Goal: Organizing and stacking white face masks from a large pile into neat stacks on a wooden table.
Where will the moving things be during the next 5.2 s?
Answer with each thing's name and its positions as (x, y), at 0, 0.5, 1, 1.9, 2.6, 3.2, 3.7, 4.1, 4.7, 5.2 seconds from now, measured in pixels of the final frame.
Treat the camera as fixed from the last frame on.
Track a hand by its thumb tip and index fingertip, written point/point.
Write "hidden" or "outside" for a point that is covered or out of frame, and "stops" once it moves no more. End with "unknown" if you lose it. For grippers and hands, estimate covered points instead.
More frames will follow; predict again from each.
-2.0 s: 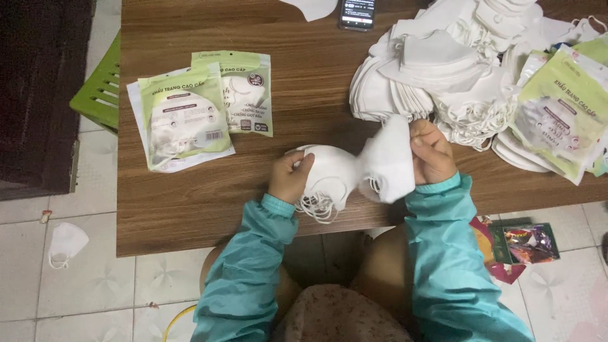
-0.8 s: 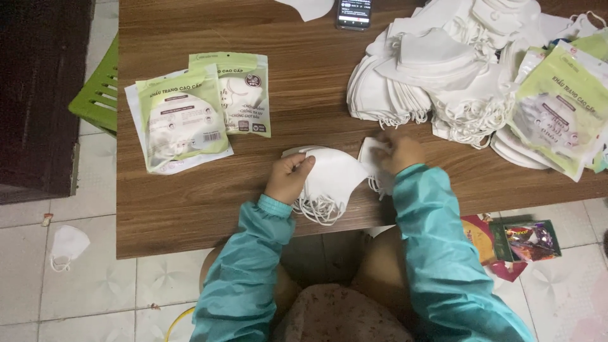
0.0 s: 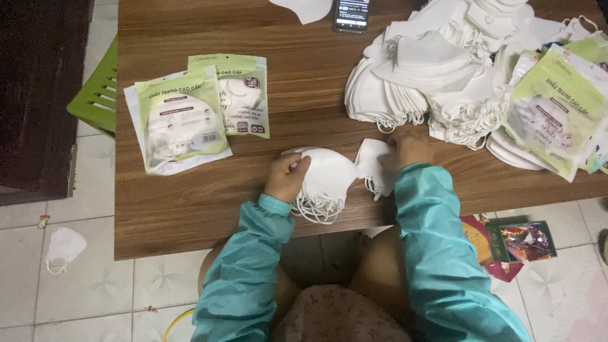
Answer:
stack of white face masks: (325, 178) (326, 170) (324, 171) (320, 181) (317, 179) (324, 181) (320, 160) (293, 138) (319, 154) (317, 161)
small stack of white face masks: hidden hidden hidden hidden hidden hidden hidden (325, 163) (383, 156) (392, 159)
white face mask: (375, 162) (386, 139) (380, 160) (345, 177) (350, 163) (343, 180) hidden hidden hidden hidden
left hand: (306, 158)/(308, 161) (303, 152)/(308, 150) (301, 153)/(306, 151) (314, 158)/(320, 159) (307, 159)/(313, 156) (314, 161)/(322, 160) (299, 148)/(299, 138) (266, 137)/(251, 116) (298, 155)/(296, 135) (308, 154)/(307, 144)
right hand: (383, 158)/(390, 143) (411, 121)/(418, 119) (396, 141)/(389, 135) (354, 151)/(356, 147) (369, 139)/(370, 134) (347, 159)/(347, 152) (363, 134)/(361, 134) (299, 206)/(302, 187) (384, 159)/(386, 155) (388, 160)/(407, 133)

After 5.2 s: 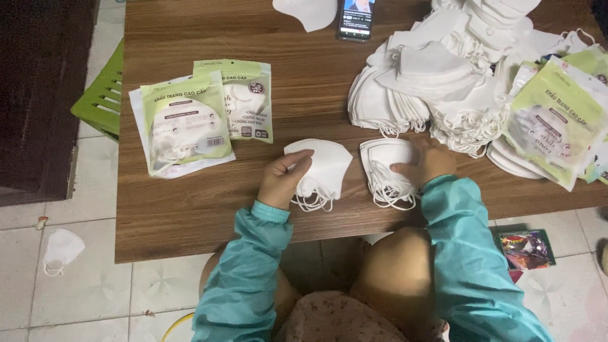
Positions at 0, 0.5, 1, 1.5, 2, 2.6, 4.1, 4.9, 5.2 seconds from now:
stack of white face masks: (319, 168) (319, 168) (314, 169) (325, 178) (325, 174) (319, 171) (332, 183) stops
white face mask: hidden (389, 164) (364, 166) (331, 176) hidden hidden hidden hidden hidden
white face mask: hidden hidden hidden hidden (385, 164) (384, 156) (337, 181) hidden hidden
left hand: (310, 161)/(309, 151) (308, 160)/(309, 152) (311, 158)/(311, 156) (310, 163)/(310, 165) (308, 161)/(309, 161) (305, 159)/(306, 161) (313, 165)/(319, 168) (313, 165)/(318, 168) (310, 163)/(315, 165)
right hand: (388, 168)/(408, 142) (391, 166)/(407, 144) (375, 153)/(383, 143) (358, 158)/(362, 146) (399, 170)/(404, 146) (402, 139)/(407, 135) (356, 162)/(361, 153) (401, 169)/(411, 142) (402, 149)/(404, 143)

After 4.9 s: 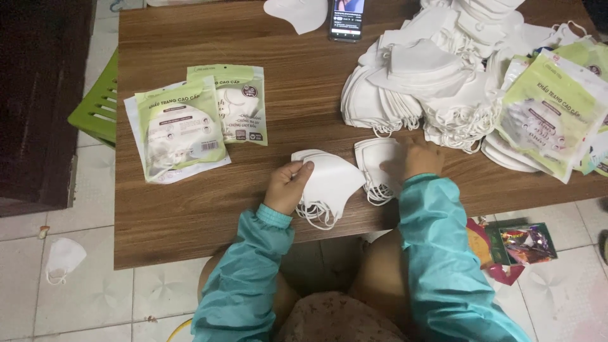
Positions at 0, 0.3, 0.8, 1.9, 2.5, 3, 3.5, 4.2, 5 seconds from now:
white face mask: hidden hidden hidden hidden hidden (379, 162) (379, 157) (338, 184) (334, 183)
right hand: (397, 166)/(407, 139) (396, 147)/(398, 140) (392, 151)/(400, 146) (395, 168)/(397, 150) (394, 165)/(396, 148) (394, 163)/(395, 153) (393, 152)/(399, 146) (348, 172)/(350, 168) (348, 169)/(350, 162)

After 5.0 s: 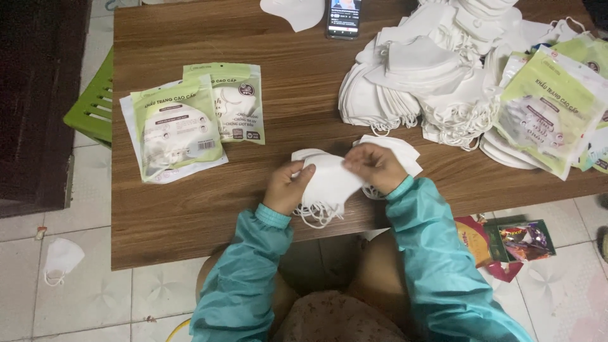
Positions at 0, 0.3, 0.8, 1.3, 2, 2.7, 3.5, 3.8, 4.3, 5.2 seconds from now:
stack of white face masks: (326, 181) (322, 175) (321, 175) (318, 173) (315, 172) (328, 182) (324, 179) (324, 179) (315, 176) (324, 175)
white face mask: hidden hidden (380, 160) (375, 146) (378, 162) (338, 183) hidden hidden hidden hidden
white face mask: hidden hidden hidden hidden hidden hidden (378, 161) (378, 161) (361, 161) (328, 172)
left hand: (308, 166)/(312, 167) (302, 162)/(305, 162) (304, 162)/(306, 162) (302, 160)/(305, 162) (296, 158)/(299, 158) (313, 163)/(319, 169) (305, 164)/(308, 165) (305, 163)/(308, 164) (308, 163)/(305, 161) (309, 165)/(311, 158)
right hand: (347, 167)/(348, 160) (384, 161)/(395, 142) (385, 165)/(394, 148) (400, 131)/(405, 130) (394, 140)/(396, 133) (347, 160)/(348, 157) (388, 167)/(399, 150) (389, 164)/(398, 154) (370, 150)/(376, 144) (350, 154)/(355, 149)

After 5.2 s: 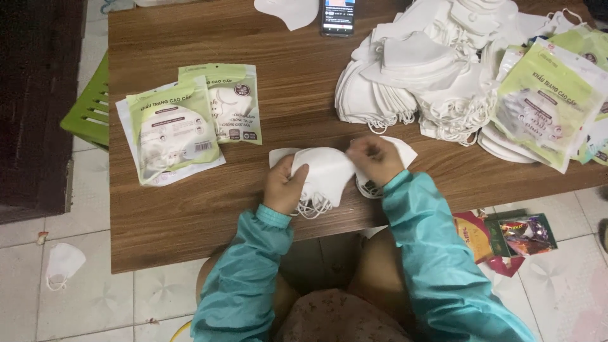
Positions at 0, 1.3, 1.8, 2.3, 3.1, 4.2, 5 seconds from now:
stack of white face masks: (321, 176) (310, 172) (327, 185) (302, 159) (264, 144) (275, 178) (307, 207)
small stack of white face masks: (388, 160) (388, 160) (388, 160) (379, 153) (396, 169) stops
white face mask: hidden (362, 150) (332, 185) hidden hidden hidden hidden
thin bunch of white face masks: (281, 157) (281, 157) (281, 157) (292, 164) (309, 175) (382, 134) (396, 169)
left hand: (306, 166)/(308, 159) (302, 158)/(304, 154) (321, 168)/(322, 170) (273, 149)/(281, 150) (224, 143)/(231, 139) (243, 167)/(249, 167) (284, 198)/(284, 197)
right hand: (347, 154)/(352, 149) (378, 141)/(381, 136) (338, 171)/(339, 168) (365, 176)/(368, 161) (310, 172)/(322, 151) (402, 138)/(407, 115) (403, 160)/(398, 148)

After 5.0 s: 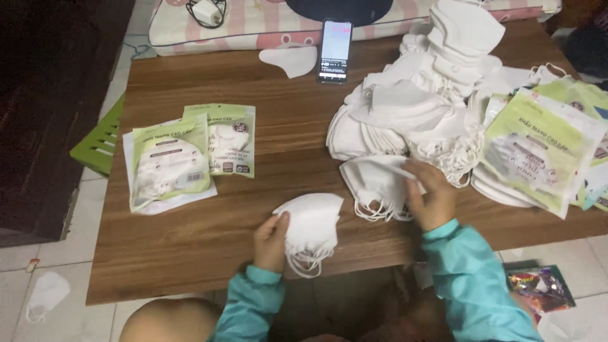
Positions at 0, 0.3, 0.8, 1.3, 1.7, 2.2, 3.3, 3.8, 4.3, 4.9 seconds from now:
stack of white face masks: (310, 225) (333, 209) (340, 207) (340, 204) (340, 202) (336, 199) (336, 198) (342, 195) (343, 200) (343, 201)
white face mask: (382, 175) (350, 204) (344, 204) hidden hidden hidden hidden hidden hidden hidden
white face mask: hidden hidden hidden hidden (389, 155) (384, 153) (404, 156) (346, 190) hidden hidden
left hand: (286, 216)/(286, 215) (307, 198)/(308, 198) (317, 191)/(326, 195) (317, 195)/(321, 192) (315, 193)/(320, 192) (312, 191)/(316, 189) (313, 189)/(317, 187) (312, 188)/(318, 186) (320, 193)/(322, 189) (321, 194)/(322, 189)
right hand: (407, 178)/(401, 166) (364, 198)/(366, 191) (355, 192)/(359, 192) (394, 157)/(409, 136) (390, 160)/(418, 124) (402, 147)/(409, 143) (428, 152)/(442, 134) (366, 181)/(372, 161) (393, 164)/(409, 140) (394, 167)/(408, 144)

